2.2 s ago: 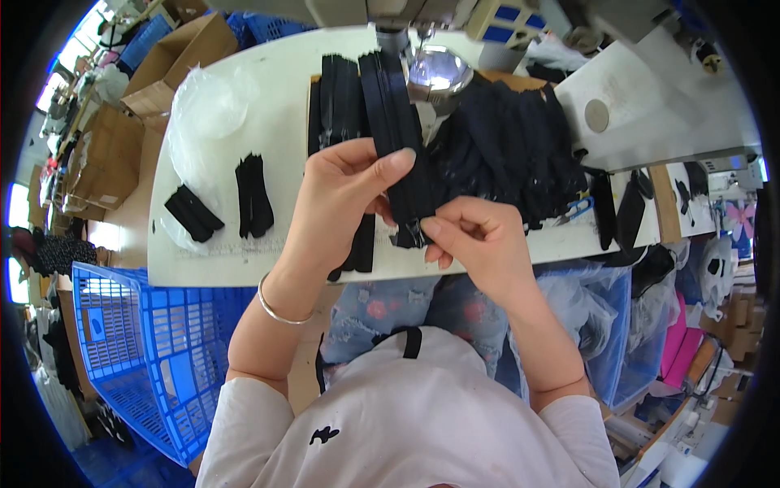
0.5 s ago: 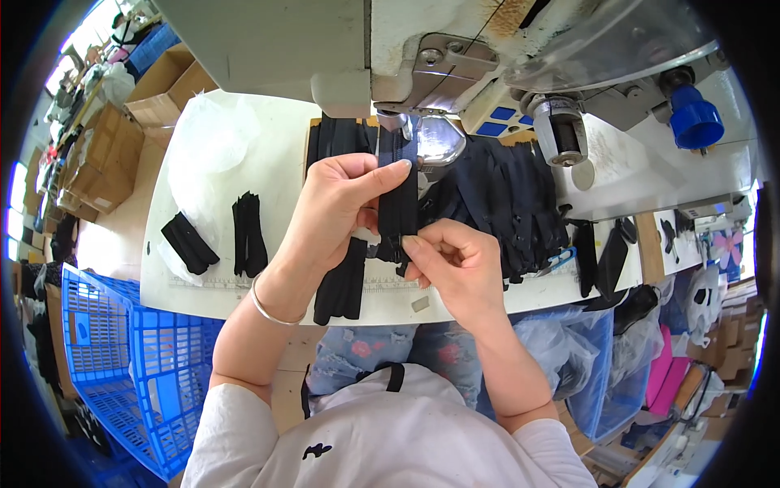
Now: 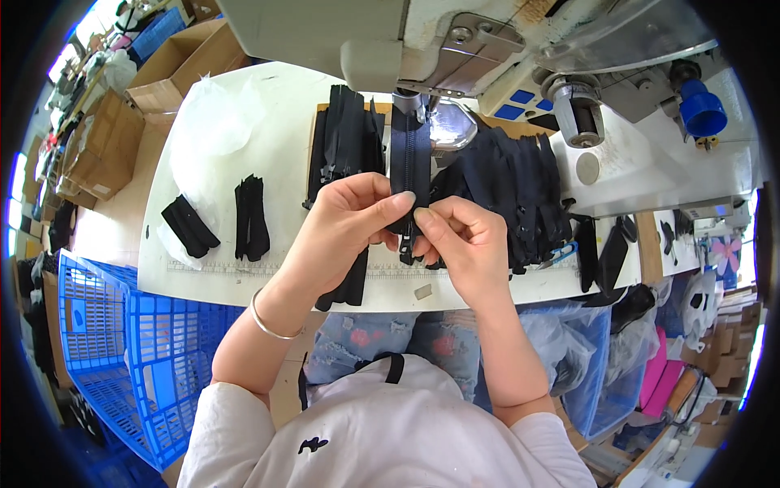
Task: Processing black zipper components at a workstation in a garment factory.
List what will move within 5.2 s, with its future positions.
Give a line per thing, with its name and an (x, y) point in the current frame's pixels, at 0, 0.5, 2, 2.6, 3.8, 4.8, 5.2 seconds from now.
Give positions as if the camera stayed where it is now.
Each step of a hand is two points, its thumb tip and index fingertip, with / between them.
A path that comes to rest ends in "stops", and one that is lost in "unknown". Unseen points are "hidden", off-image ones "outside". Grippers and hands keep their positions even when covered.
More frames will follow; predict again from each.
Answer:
black zipper: (409, 174) (410, 175) (345, 151) hidden hidden hidden hidden
black zipper: hidden hidden hidden hidden (396, 264) (356, 232) (359, 230)
left hand: (410, 196)/(404, 206) (406, 196)/(399, 204) (348, 114)/(346, 121) (479, 259)/(478, 237) (327, 266)/(327, 266) (373, 270)/(373, 274) (378, 269)/(375, 271)
right hand: (421, 215)/(418, 227) (421, 227)/(417, 237) (480, 241)/(502, 213) (547, 207)/(552, 190) (406, 316)/(408, 312) (385, 286)/(383, 294) (387, 284)/(384, 294)

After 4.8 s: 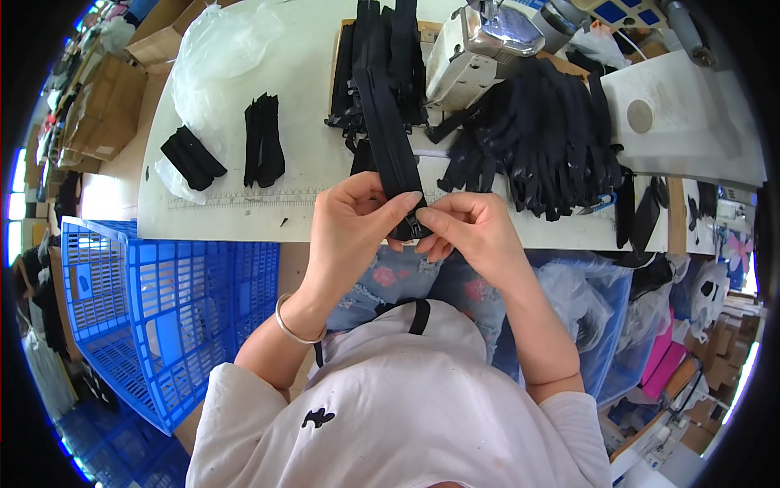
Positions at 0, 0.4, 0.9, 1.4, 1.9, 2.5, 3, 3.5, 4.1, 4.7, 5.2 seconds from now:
black zipper: (390, 149) (395, 146) (412, 103) (440, 91) (463, 89) (465, 84) (463, 76) (465, 79) (470, 65) (475, 51) (397, 49)
left hand: (411, 194)/(409, 200) (417, 193)/(412, 197) (428, 119)/(417, 140) (444, 79)/(437, 108) (465, 51)/(464, 72) (470, 48)/(468, 74) (464, 107)/(463, 124) (452, 102)/(450, 110) (464, 32)/(456, 45) (466, 10)/(470, 9) (402, 35)/(392, 47)
right hand: (423, 214)/(419, 225) (427, 212)/(420, 224) (444, 196)/(439, 210) (460, 184)/(457, 197) (470, 159)/(466, 175) (470, 151)/(468, 165) (474, 134)/(466, 147) (476, 137)/(468, 151) (498, 77)/(489, 90) (461, 204)/(462, 212) (517, 153)/(523, 124)

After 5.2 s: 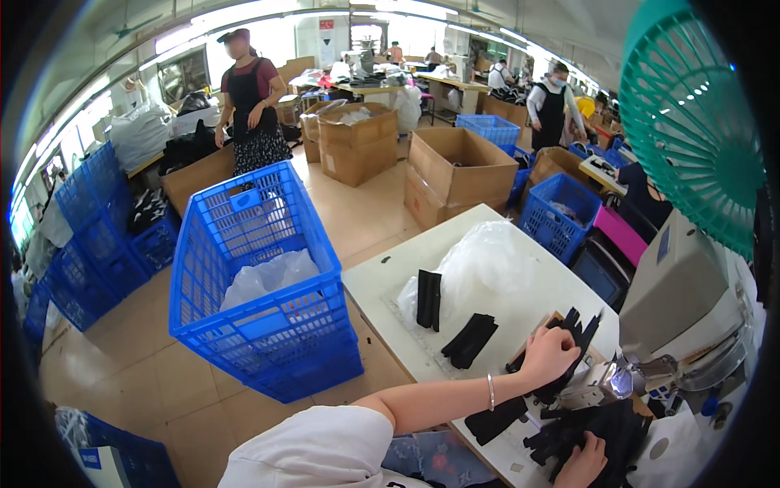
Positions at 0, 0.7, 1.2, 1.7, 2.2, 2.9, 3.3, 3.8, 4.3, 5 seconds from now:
black zipper: hidden (641, 445) (669, 457) outside (536, 463) (517, 469) (522, 472) (516, 454) (522, 457) (533, 392)
black fabric strip: hidden hidden hidden hidden hidden hidden (503, 422) (503, 422) (505, 424) (528, 391)
left hand: (576, 349)/(567, 351) (584, 469)/(603, 446) (595, 470)/(613, 452) (573, 471)/(581, 457) (535, 466)/(525, 469) (513, 472)/(507, 467) (483, 427)/(485, 408) (481, 418)/(481, 413) (483, 425)/(482, 423) (506, 426)/(506, 431)
right hand: (573, 448)/(589, 433) (637, 450)/(646, 440) (654, 480)/(668, 466) outside/(566, 484) outside/(520, 484) outside outside outside/(505, 486) (511, 485)/(511, 484) (519, 444)/(526, 440)

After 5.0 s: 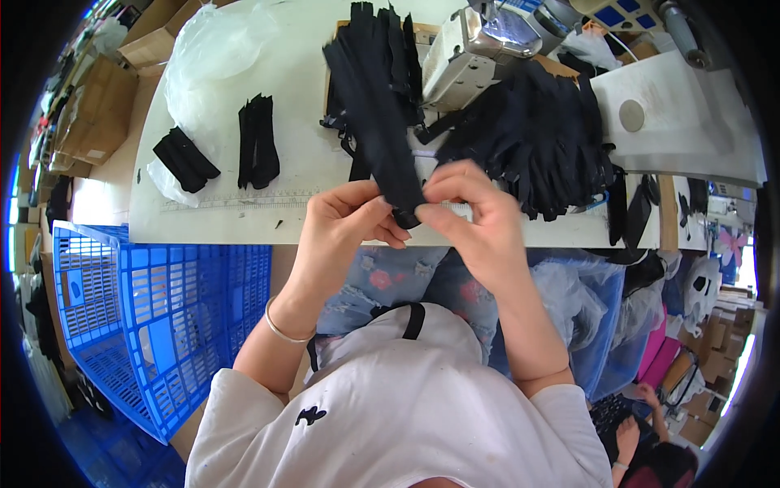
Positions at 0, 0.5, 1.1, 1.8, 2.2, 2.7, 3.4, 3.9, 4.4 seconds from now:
black zipper: (378, 132) (407, 154) (419, 150) (423, 139) (429, 129) (442, 119) (440, 96) (450, 91) (459, 90)
left hand: (386, 200)/(396, 204) (413, 188)/(424, 191) (437, 190)/(432, 203) (442, 191)/(438, 199) (447, 158)/(443, 168) (448, 112)/(439, 139) (444, 89)/(419, 124) (459, 83)/(431, 117) (474, 67)/(443, 97)
right hand: (426, 213)/(431, 199) (449, 210)/(447, 206) (457, 197)/(450, 209) (451, 208)/(446, 216) (460, 200)/(456, 212) (472, 182)/(472, 203) (465, 179)/(466, 198) (467, 175)/(472, 195) (465, 167)/(471, 188)

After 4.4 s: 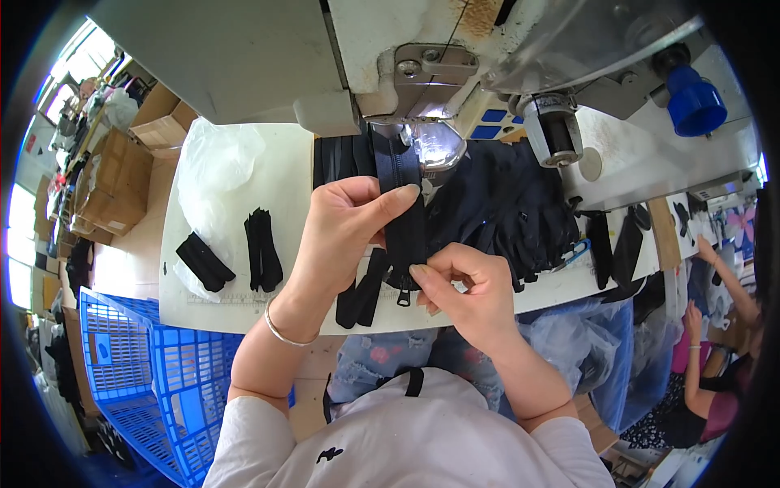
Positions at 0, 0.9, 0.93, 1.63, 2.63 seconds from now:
black zipper: (402, 207) (401, 206) (399, 204) (404, 197) (375, 166)
left hand: (410, 185)/(389, 217) (406, 174)/(391, 198) (405, 174)/(390, 198) (402, 208)/(393, 218) (361, 121)/(361, 122)
right hand: (415, 272)/(426, 286) (410, 254)/(418, 266) (410, 252)/(417, 265) (420, 234)/(421, 244) (491, 252)/(494, 241)

